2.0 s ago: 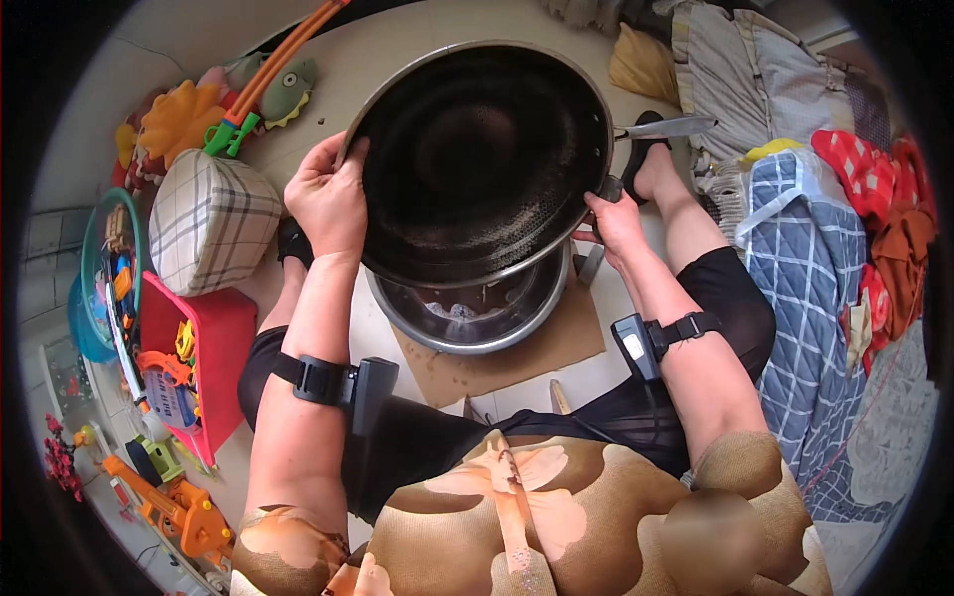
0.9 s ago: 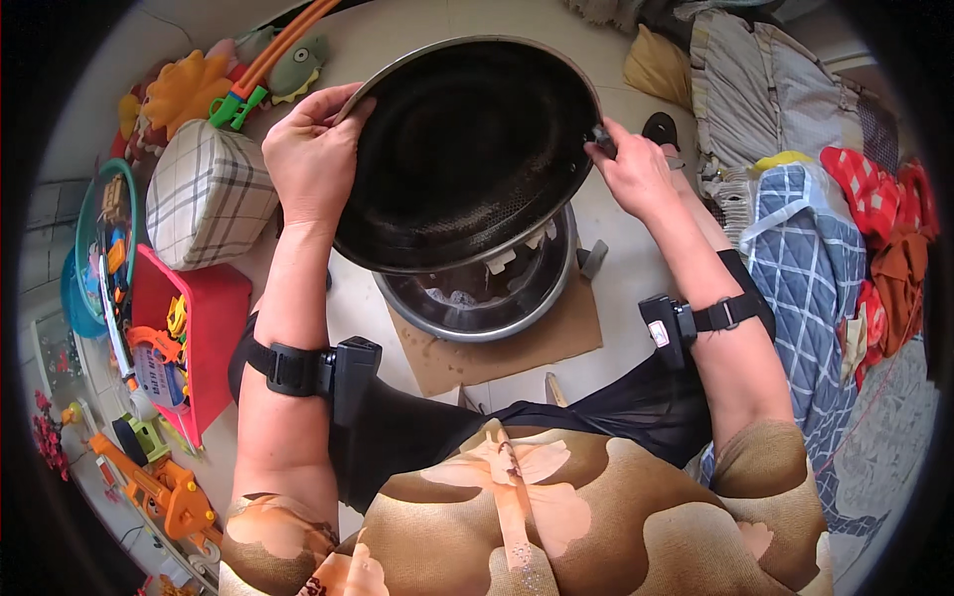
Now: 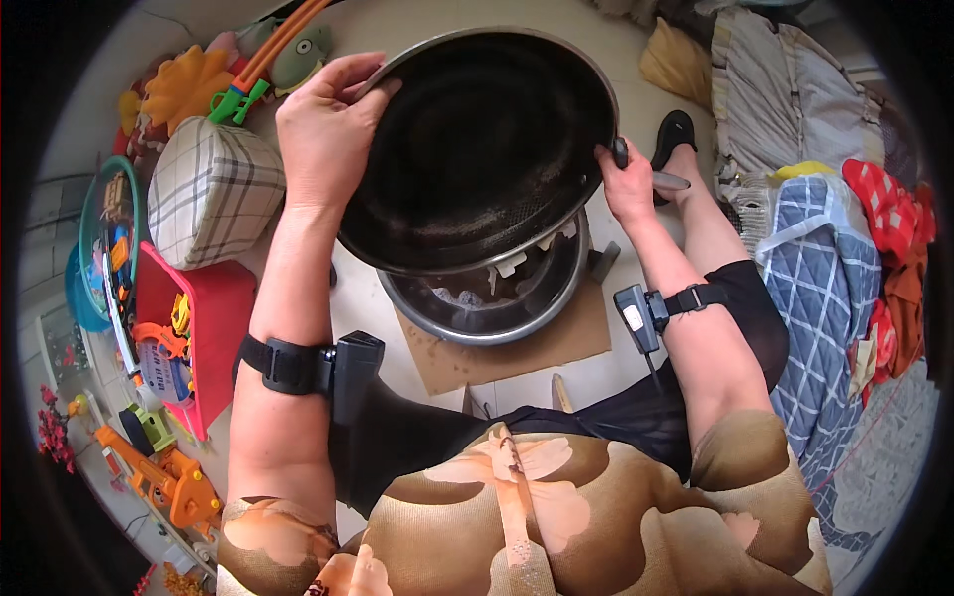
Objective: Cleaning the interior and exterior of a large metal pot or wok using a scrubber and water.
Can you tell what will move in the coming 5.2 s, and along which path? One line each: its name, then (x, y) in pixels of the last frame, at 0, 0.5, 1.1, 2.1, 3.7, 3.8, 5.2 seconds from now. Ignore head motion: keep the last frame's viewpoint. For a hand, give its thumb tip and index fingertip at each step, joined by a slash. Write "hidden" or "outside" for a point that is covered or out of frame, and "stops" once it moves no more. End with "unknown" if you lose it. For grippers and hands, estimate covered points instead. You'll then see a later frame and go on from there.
large black wok: (474, 150) (464, 140) (460, 137) (423, 163) (416, 173) stops
dark scrubbing pad: (620, 152) (614, 144) (654, 168) (534, 201) (533, 219) (534, 219) (508, 243)
left hand: (390, 82)/(377, 60) (364, 185)/(360, 176) (348, 172)/(354, 165) (309, 214)/(313, 206) (327, 213)/(312, 198) stops
right hand: (596, 145)/(599, 141) (590, 141)/(593, 142) (618, 162)/(615, 174) (511, 211)/(518, 213) (537, 209)/(522, 212) (538, 210)/(523, 214) (514, 248)/(492, 237)

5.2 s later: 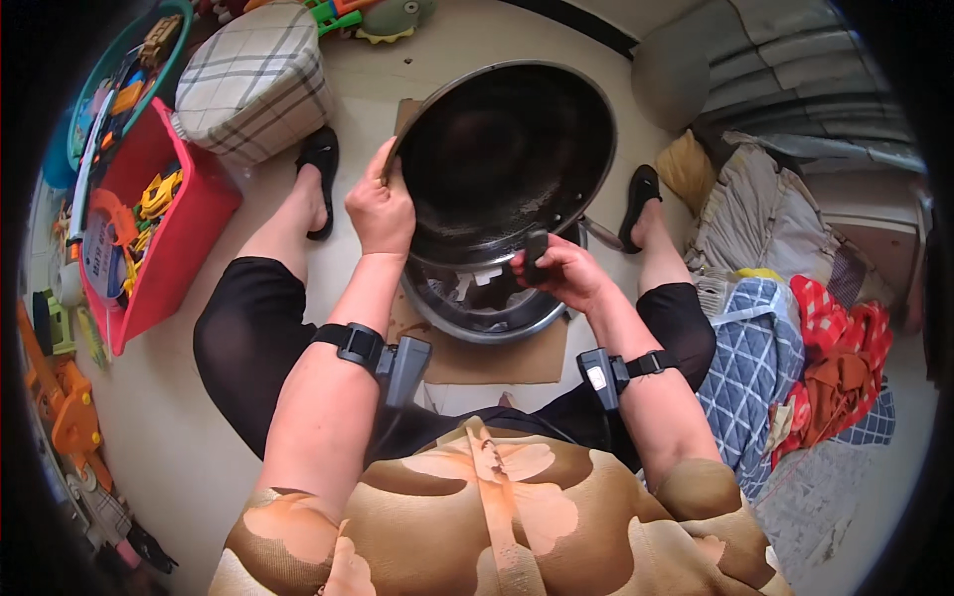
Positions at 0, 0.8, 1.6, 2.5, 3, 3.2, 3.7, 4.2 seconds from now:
dark scrubbing pad: (535, 255) (555, 211) (516, 233) (496, 238) (475, 251) (541, 228) (487, 248) (497, 249)
right hand: (541, 261)/(522, 245) (540, 212)/(543, 209) (499, 240)/(507, 229) (490, 248)/(499, 236) (460, 252)/(471, 233) (521, 237)/(527, 222) (481, 254)/(487, 234) (495, 258)/(501, 245)

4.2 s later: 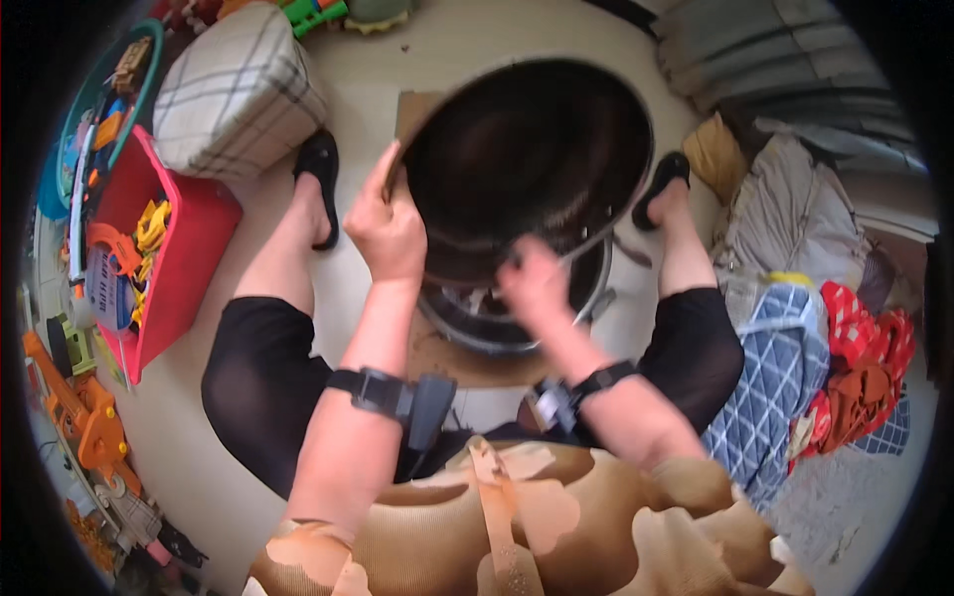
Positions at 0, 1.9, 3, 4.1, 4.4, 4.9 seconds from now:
large black wok: (523, 170) (483, 168) (527, 170) stops
dark scrubbing pad: (513, 255) hidden (565, 231) (487, 256) (502, 247) (488, 249)
left hand: (404, 169)/(398, 145) (357, 175)/(345, 154) (405, 166)/(401, 141) (408, 162)/(404, 137) stops
right hand: (510, 264)/(517, 249) (625, 182)/(618, 175) (531, 257)/(535, 245) (478, 263)/(488, 245) (497, 253)/(505, 240) (494, 259)/(505, 249)

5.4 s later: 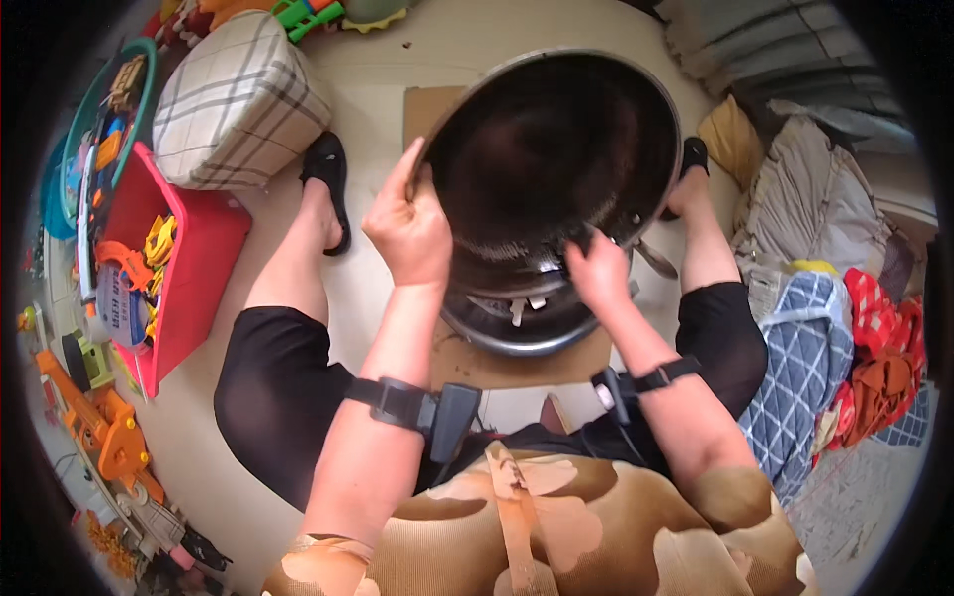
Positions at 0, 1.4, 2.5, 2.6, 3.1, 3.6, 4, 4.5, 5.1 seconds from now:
large black wok: (549, 170) (555, 173) (557, 174) (554, 172) (571, 177) (564, 184) (562, 178) (586, 192) (589, 197)
dark scrubbing pad: (580, 238) (503, 246) (601, 235) (568, 247) (611, 247) (530, 281) (605, 252) (545, 272) (545, 274)
left hand: (429, 167)/(422, 144) (430, 159)/(427, 134) (430, 159)/(427, 136) (436, 161)/(434, 137) (436, 160)/(433, 137) (433, 155)/(430, 134) (440, 157)/(436, 138) (459, 150)/(464, 123) (470, 155)/(480, 128)
right hand: (550, 246)/(554, 232) (517, 258)/(528, 250) (572, 262)/(577, 251) (570, 267)/(572, 257) (589, 268)/(586, 253) (542, 281)/(546, 270) (578, 270)/(582, 258) (547, 278)/(556, 264) (539, 283)/(553, 267)

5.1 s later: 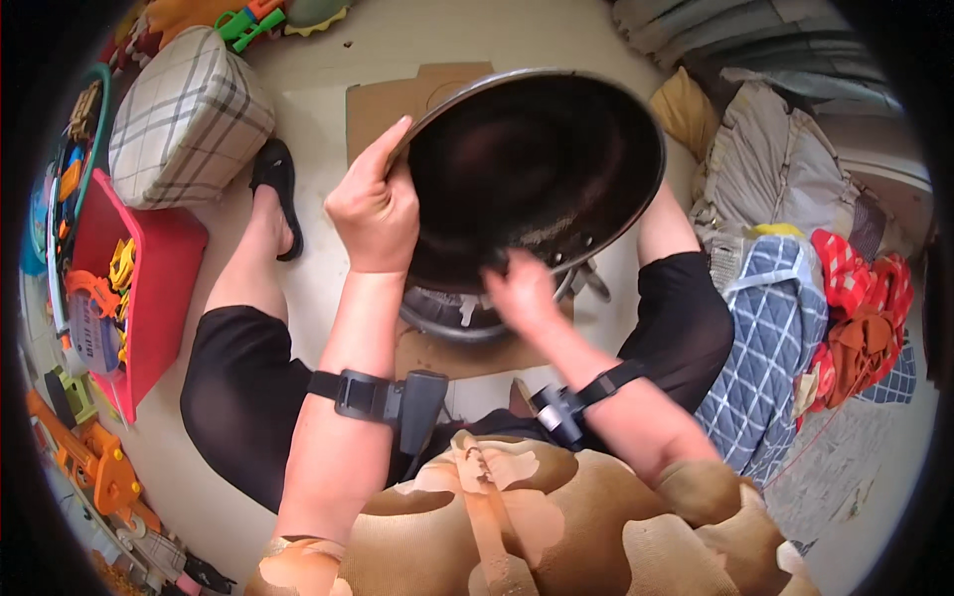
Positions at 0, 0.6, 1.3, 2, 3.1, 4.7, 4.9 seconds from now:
dark scrubbing pad: (498, 262) (480, 267) (552, 252) (512, 258) (531, 257) (564, 250) (467, 262)
right hand: (493, 271)/(506, 254) (484, 274)/(493, 258) (531, 268)/(534, 253) (515, 264)/(527, 257) (515, 272)/(516, 260) (526, 269)/(531, 258) (460, 271)/(471, 254)

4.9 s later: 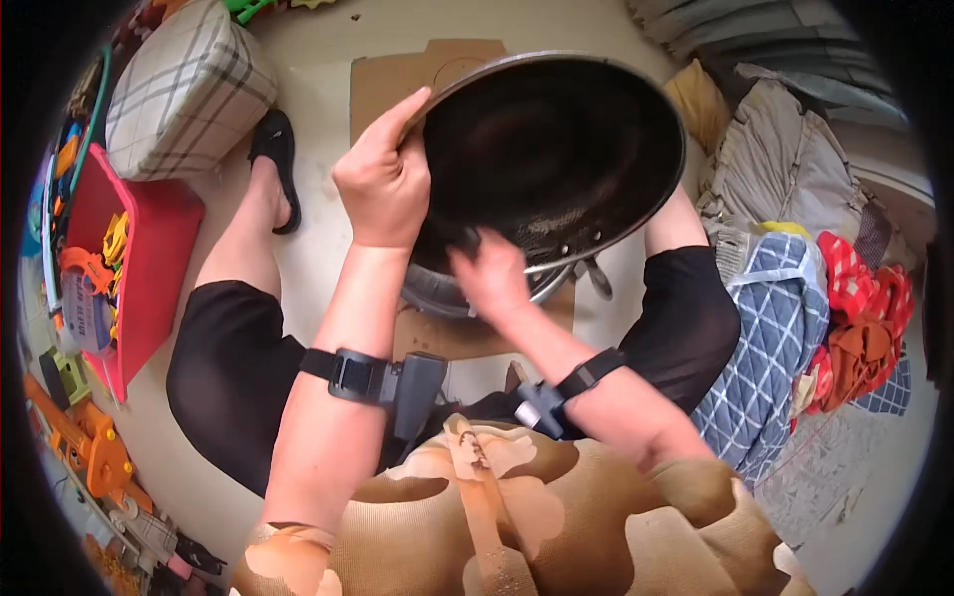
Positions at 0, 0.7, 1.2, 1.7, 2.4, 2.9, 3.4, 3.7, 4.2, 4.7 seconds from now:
large black wok: (546, 162) (544, 168) (544, 167) (543, 170) (536, 166) (543, 173) (539, 178) (551, 176) (557, 186) (589, 206)
dark scrubbing pad: (465, 241) (468, 241) (539, 239) (474, 253) (463, 249) (543, 245) (474, 258) (483, 256) (535, 251) (603, 242)
left hand: (412, 124)/(422, 91) (413, 133)/(426, 100) (416, 137)/(426, 104) (414, 140)/(421, 111) (403, 133)/(407, 107) (413, 142)/(420, 114) (412, 144)/(413, 121) (423, 136)/(431, 110) (429, 128)/(436, 108) (471, 127)/(484, 107)
right hand: (457, 251)/(469, 234) (450, 253)/(461, 243) (524, 246)/(534, 239) (461, 261)/(472, 246) (458, 258)/(463, 240) (521, 267)/(528, 257) (465, 269)/(476, 248) (474, 265)/(483, 247) (526, 259)/(535, 246) (579, 245)/(582, 240)

